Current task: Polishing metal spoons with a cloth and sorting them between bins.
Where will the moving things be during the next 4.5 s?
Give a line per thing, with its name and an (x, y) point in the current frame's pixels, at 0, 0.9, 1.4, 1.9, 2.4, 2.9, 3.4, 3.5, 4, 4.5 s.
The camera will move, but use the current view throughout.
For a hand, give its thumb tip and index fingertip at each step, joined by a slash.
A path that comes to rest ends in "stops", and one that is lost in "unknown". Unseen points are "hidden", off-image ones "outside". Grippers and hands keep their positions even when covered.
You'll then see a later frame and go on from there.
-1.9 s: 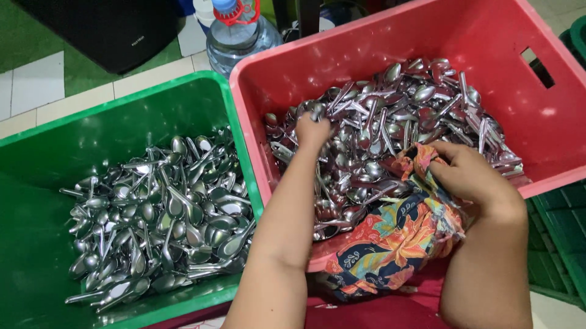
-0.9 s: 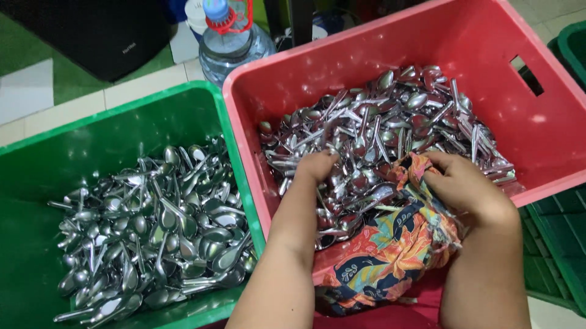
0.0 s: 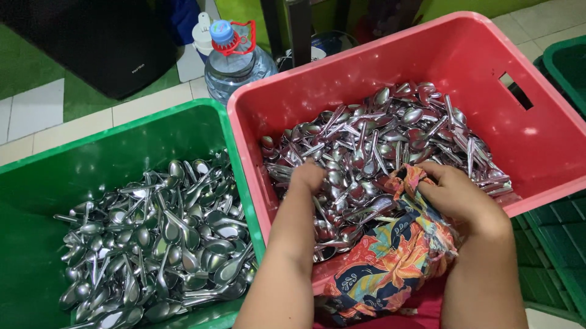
floral cloth: (394, 254) (398, 257) (398, 254) (396, 252) (395, 253) (392, 254) (396, 247) (392, 238) (367, 259) (366, 271)
bunch of metal spoons: (313, 170) (332, 180) (333, 174) (337, 180) (341, 180) (354, 154) (330, 138) (325, 150) (326, 200) (316, 183)
left hand: (315, 182)/(320, 181) (332, 192)/(339, 168) (332, 183)/(340, 164) (334, 184)/(343, 171) (335, 181)/(339, 171) (341, 161)/(348, 150) (336, 129)/(325, 107) (329, 140)/(321, 123) (336, 167)/(338, 164) (340, 187)/(329, 158)
right hand: (420, 187)/(407, 178) (422, 190)/(412, 177) (419, 189)/(408, 176) (418, 186)/(407, 176) (416, 186)/(405, 177) (415, 185)/(404, 177) (422, 157)/(408, 157) (426, 140)/(414, 136) (368, 168)/(360, 166) (382, 165)/(372, 166)

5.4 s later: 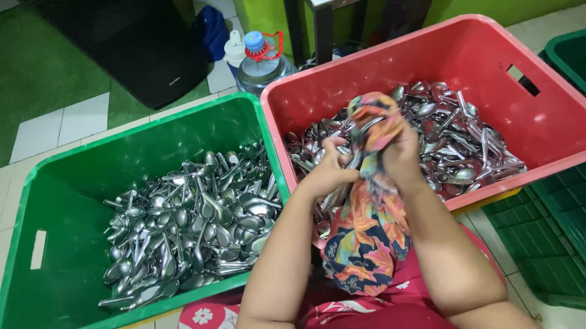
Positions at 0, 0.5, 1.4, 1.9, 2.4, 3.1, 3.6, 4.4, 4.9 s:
floral cloth: (368, 206) (355, 220) (354, 219) (353, 218) (360, 214) (362, 208) stops
bunch of metal spoons: (350, 160) (335, 179) (332, 178) (335, 171) (332, 165) (314, 163) (323, 165) stops
metal spoon: hidden hidden hidden hidden hidden (344, 166) (356, 169) (351, 168) (355, 159)
left hand: (356, 174)/(340, 148) (342, 204)/(344, 197) (343, 189)/(339, 205) (342, 189)/(342, 193) (337, 190)/(339, 198) (335, 185)/(329, 191) (340, 187)/(335, 197) (338, 185)/(334, 194) (342, 185)/(340, 195)
right hand: (380, 128)/(374, 123) (347, 156)/(346, 143) (338, 168)/(351, 138) (356, 154)/(363, 129) (366, 148)/(364, 133) (365, 157)/(368, 96) (371, 124)/(373, 122) (365, 134)/(367, 121) (384, 146)/(381, 141)

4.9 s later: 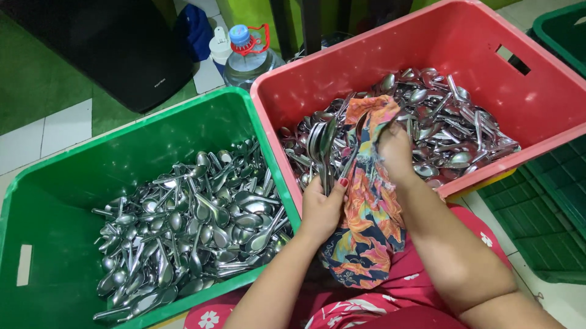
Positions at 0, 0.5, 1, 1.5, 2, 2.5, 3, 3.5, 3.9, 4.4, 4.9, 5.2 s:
floral cloth: (366, 201) (363, 201) (361, 203) (357, 206) (358, 205) (355, 216) (373, 190) (361, 208) (363, 203) stops
bunch of metal spoons: (322, 155) (328, 155) (327, 158) (312, 151) (310, 152) (309, 155) (318, 150) (320, 155) (328, 156) (319, 154) stops
metal spoon: (354, 149) (342, 144) (347, 131) (353, 119) (367, 111) (282, 119) hidden hidden hidden hidden hidden hidden
metal spoon: hidden hidden hidden hidden hidden hidden hidden (335, 155) (353, 163) (352, 160) (356, 155) (353, 150)
left hand: (343, 177)/(341, 187) (348, 179)/(344, 188) (345, 183)/(345, 189) (330, 174)/(328, 180) (330, 168)/(327, 181) (323, 173)/(328, 179) (330, 170)/(332, 174) (341, 174)/(335, 179) (346, 174)/(343, 189) (341, 174)/(334, 183) stops
right hand: (382, 134)/(379, 130) (378, 133)/(370, 134) (359, 139)/(354, 139) (351, 142)/(349, 148) (352, 148)/(348, 138) (337, 168)/(324, 151) (393, 111)/(380, 106) (346, 146)/(355, 133) (377, 120)/(369, 129) (360, 132)/(368, 109) (394, 127)/(382, 125) (382, 135)/(371, 135)

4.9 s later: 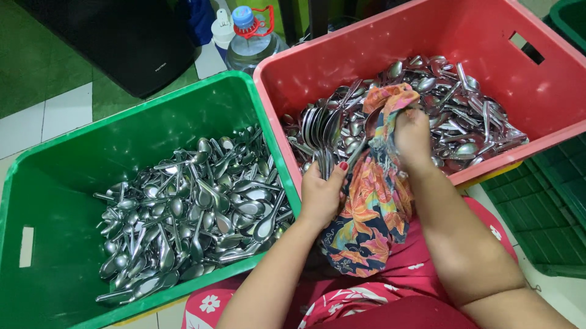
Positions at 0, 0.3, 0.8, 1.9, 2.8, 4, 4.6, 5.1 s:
floral cloth: (371, 192) (367, 194) (364, 194) (366, 195) (357, 207) (368, 197) (368, 195) (362, 198)
metal spoon: (362, 144) (359, 140) (356, 131) (375, 110) (288, 109) (239, 197) stops
metal spoon: hidden hidden hidden hidden hidden (356, 151) (356, 150) (347, 132)
left hand: (342, 164)/(338, 174) (344, 165)/(339, 175) (343, 162)/(339, 172) (337, 160)/(333, 168) (331, 160)/(331, 168) (348, 164)/(346, 171) (347, 164)/(346, 171) (340, 161)/(338, 168)
right hand: (403, 116)/(390, 114) (390, 124)/(378, 124) (367, 138)/(364, 138) (366, 124)/(362, 120) (327, 165)/(330, 162) (387, 122)/(367, 123) (379, 116)/(368, 111) (354, 135)/(352, 134)

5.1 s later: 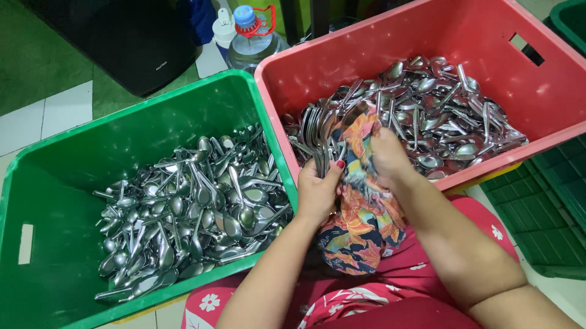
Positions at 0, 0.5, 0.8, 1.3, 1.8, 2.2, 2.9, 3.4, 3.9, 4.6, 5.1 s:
floral cloth: (362, 199) (360, 201) (368, 195) (359, 204) (355, 217) (369, 192) (368, 197) (367, 197) (369, 197) (361, 200) (364, 199)
bunch of metal spoons: (318, 142) (313, 140) (315, 143) (306, 143) (311, 146) (323, 144) (329, 147) (322, 146) (329, 149) (317, 142) (315, 144)
metal spoon: (348, 133) (351, 128) (374, 126) (371, 103) (279, 123) hidden hidden hidden hidden hidden hidden
metal spoon: hidden hidden hidden hidden hidden hidden (358, 155) (354, 151) (359, 149) (359, 127) (367, 119)
left hand: (341, 161)/(338, 169) (334, 154)/(332, 164) (339, 161)/(332, 170) (335, 157)/(324, 168) (326, 163)/(331, 167) (338, 162)/(333, 168) (348, 165)/(344, 174) (344, 164)/(339, 171) (350, 163)/(346, 172) (336, 156)/(335, 166) (341, 159)/(331, 169)
right hand: (354, 136)/(353, 135) (348, 133)/(346, 139) (391, 112)/(387, 115) (342, 148)/(339, 146) (322, 178)/(326, 167) (393, 104)/(381, 115) (378, 126)/(364, 123) (369, 128)/(366, 118) (392, 130)/(385, 126) (360, 130)/(351, 132) (360, 130)/(358, 125)

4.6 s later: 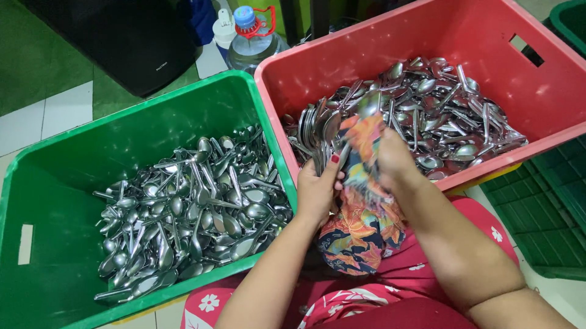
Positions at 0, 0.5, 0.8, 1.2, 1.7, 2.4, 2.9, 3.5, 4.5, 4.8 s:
metal spoon: (360, 126) (368, 118) (361, 108) hidden hidden hidden hidden hidden hidden hidden
metal spoon: hidden hidden hidden hidden (340, 142) (350, 153) (351, 151) (350, 139) (376, 116) (369, 107)
left hand: (337, 156)/(336, 166) (342, 158)/(332, 168) (329, 153)/(326, 162) (332, 160)/(333, 168) (347, 167)/(344, 171) (345, 165)/(342, 169) (344, 164)/(341, 170) (343, 164)/(338, 169) (343, 160)/(333, 169) (333, 153)/(332, 166)
right hand: (361, 129)/(352, 131) (361, 130)/(359, 125) (342, 156)/(339, 139) (367, 135)/(344, 120) (358, 132)/(363, 129) (366, 134)/(360, 132) (371, 121)/(365, 125) (349, 143)/(348, 139) (359, 136)/(356, 131) (350, 148)/(350, 150)

